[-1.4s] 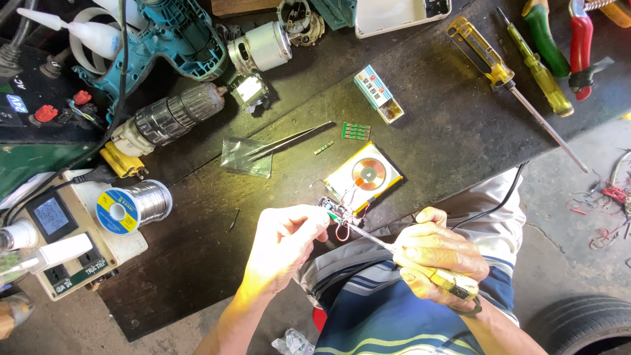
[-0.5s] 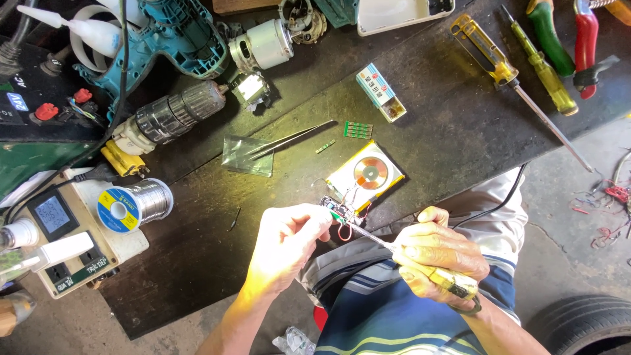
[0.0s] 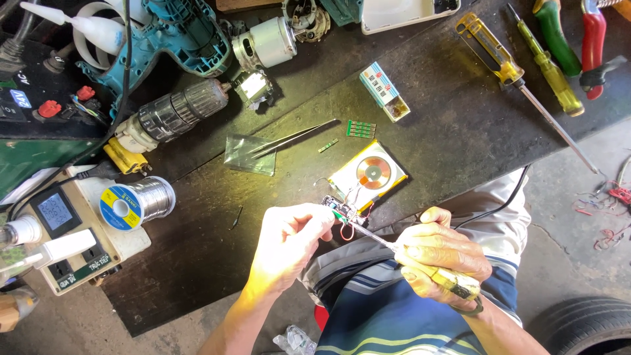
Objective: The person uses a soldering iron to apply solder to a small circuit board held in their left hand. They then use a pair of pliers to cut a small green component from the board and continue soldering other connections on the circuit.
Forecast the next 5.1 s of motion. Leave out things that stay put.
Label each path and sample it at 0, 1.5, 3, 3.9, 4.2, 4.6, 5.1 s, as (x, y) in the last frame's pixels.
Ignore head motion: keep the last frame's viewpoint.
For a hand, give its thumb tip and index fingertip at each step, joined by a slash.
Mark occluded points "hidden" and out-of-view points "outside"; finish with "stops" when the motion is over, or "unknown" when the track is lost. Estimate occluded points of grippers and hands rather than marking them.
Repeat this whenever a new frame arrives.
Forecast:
right hand: (404, 270)/(408, 259) (399, 262)/(403, 260) (396, 266)/(404, 262) (390, 264)/(399, 259) (393, 264)/(401, 256) (397, 265)/(405, 256) (399, 266)/(405, 256)

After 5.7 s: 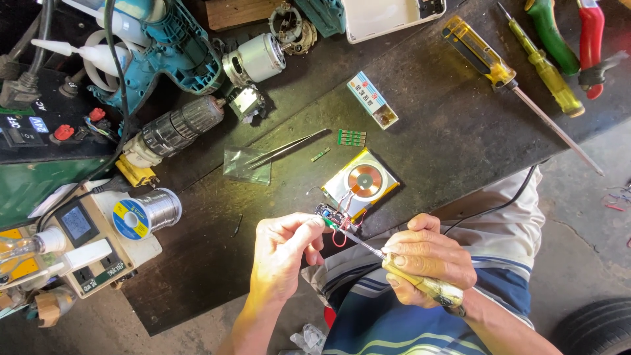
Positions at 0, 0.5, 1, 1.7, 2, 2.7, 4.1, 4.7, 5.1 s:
yellow-handled soldering iron: (410, 277) (410, 277) (415, 279) (412, 276) (413, 276) (414, 275) (414, 274) (420, 276) (425, 273)
right hand: (389, 274)/(394, 264) (389, 273)/(394, 265) (396, 275)/(399, 265) (391, 271)/(395, 263) (392, 271)/(396, 263) (392, 271)/(396, 264) (391, 271)/(397, 263) (400, 274)/(405, 265) (405, 275)/(408, 262)

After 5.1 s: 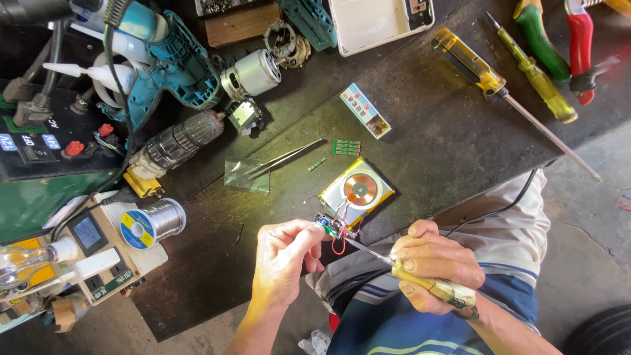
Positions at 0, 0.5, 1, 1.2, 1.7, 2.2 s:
yellow-handled soldering iron: (420, 280) (426, 278) (446, 266) (443, 265) stops
right hand: (401, 282)/(403, 269) (410, 282)/(417, 272) (431, 272)/(435, 261) (428, 271)/(432, 261) (424, 271)/(429, 258) (424, 271)/(427, 258)

